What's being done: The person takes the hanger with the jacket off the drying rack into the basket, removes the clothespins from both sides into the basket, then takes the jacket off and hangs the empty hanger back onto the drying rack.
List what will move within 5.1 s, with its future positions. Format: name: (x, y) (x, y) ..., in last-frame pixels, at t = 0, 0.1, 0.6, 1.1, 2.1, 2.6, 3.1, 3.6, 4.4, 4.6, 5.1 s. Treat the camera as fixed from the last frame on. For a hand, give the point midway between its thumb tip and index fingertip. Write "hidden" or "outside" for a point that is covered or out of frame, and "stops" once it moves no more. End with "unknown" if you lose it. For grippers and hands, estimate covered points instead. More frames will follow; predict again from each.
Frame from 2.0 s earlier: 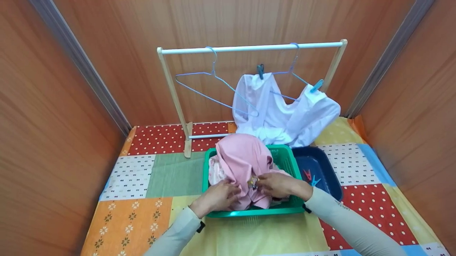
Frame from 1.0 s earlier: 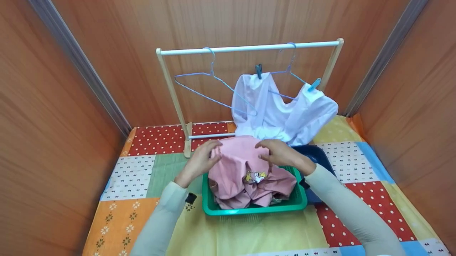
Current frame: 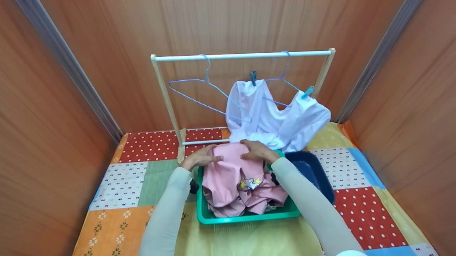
pink garment: (241, 179) (241, 179) (239, 177) (238, 178) (242, 184) (243, 188) stops
left hand: (216, 152) (216, 152) (214, 146) (220, 151) (237, 194) (237, 205) (233, 188) (230, 184) (235, 201) (235, 201) (231, 189)
right hand: (237, 148) (237, 148) (237, 144) (242, 147) (241, 189) (241, 199) (245, 185) (242, 188) (242, 201) (244, 202) (241, 191)

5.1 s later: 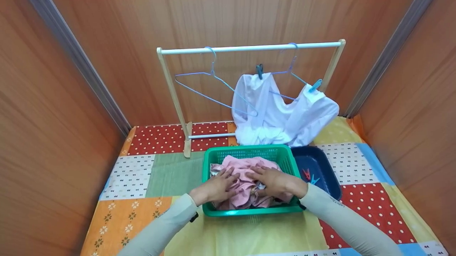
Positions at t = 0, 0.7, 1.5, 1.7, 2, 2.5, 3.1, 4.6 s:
left hand: (236, 182) (224, 171) (202, 177) (203, 178) (203, 178) (204, 178) (203, 176) (201, 174)
right hand: (246, 184) (258, 166) (280, 135) (284, 132) (289, 130) (291, 128) (313, 105) (309, 102)

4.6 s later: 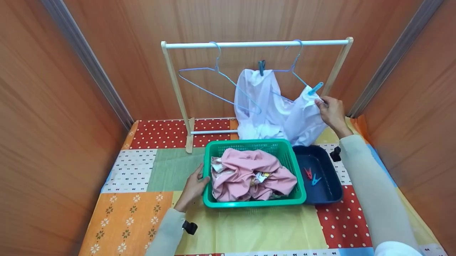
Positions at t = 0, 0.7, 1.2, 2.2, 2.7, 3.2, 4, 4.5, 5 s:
white jacket: (279, 111) (276, 108) (277, 115) (270, 123) (268, 125) (266, 126) (253, 128) (245, 129) (243, 130)
blue wire hanger: (292, 73) (292, 66) (290, 78) (276, 102) (271, 112) (265, 116) (251, 120) (248, 119) (248, 118)
turquoise clothespin: (316, 88) (318, 84) (316, 96) (302, 118) (298, 125) (293, 128) (283, 127) stops
dark teal clothespin: (261, 68) (260, 58) (260, 69) (247, 99) (243, 109) (238, 114) (219, 117) (212, 116) (208, 116)
right hand: (314, 100) (315, 96) (314, 108) (303, 127) (299, 133) (295, 136) (286, 135) stops

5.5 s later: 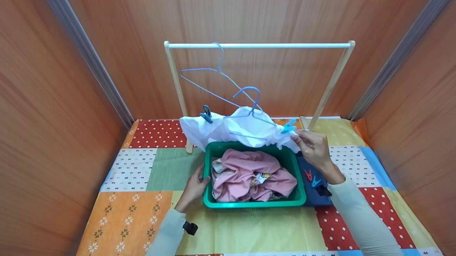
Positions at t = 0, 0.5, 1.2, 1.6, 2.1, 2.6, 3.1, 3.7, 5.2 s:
white jacket: (242, 129) (242, 134) (246, 148) (247, 149) stops
blue wire hanger: (251, 117) (254, 121) (251, 131) (249, 136) (247, 141) (248, 142) stops
turquoise clothespin: (289, 127) (290, 130) (283, 138) (279, 142) (276, 146) stops
dark teal clothespin: (207, 114) (206, 118) (213, 132) (214, 139) (214, 144) (215, 149) stops
left hand: (203, 170) (203, 170) (203, 171) (205, 173) (205, 176) (206, 176) (191, 179) (208, 151) (209, 155)
right hand: (289, 135) (288, 138) (284, 147) (281, 150) (279, 153) (277, 155) (277, 156) (276, 156) (277, 146)

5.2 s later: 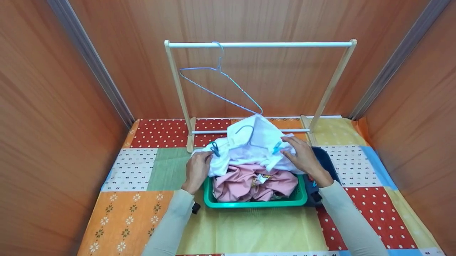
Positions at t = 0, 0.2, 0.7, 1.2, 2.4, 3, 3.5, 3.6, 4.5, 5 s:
turquoise clothespin: (276, 148) (277, 148) (276, 149) (278, 149) (315, 151) (314, 164) (310, 173) stops
right hand: (277, 145) (276, 145) (276, 147) (279, 145) (310, 150) (309, 163) (307, 154) (304, 151) (274, 143) (243, 149)

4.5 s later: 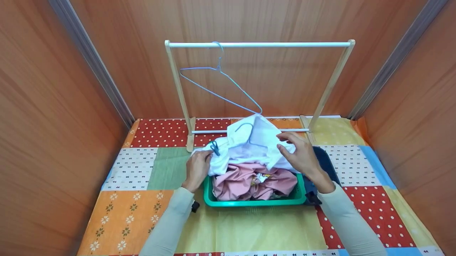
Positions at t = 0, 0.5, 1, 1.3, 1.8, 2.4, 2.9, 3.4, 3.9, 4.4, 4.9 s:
dark teal clothespin: (214, 148) (214, 148) (214, 148) (214, 146) (216, 146) (214, 146) (217, 145) (259, 153) (313, 156) (316, 167) (317, 171)
right hand: (274, 142) (243, 148) (221, 148) (212, 144) (208, 146) (209, 145) (211, 144) (253, 153) (306, 153) (311, 165) (312, 169)

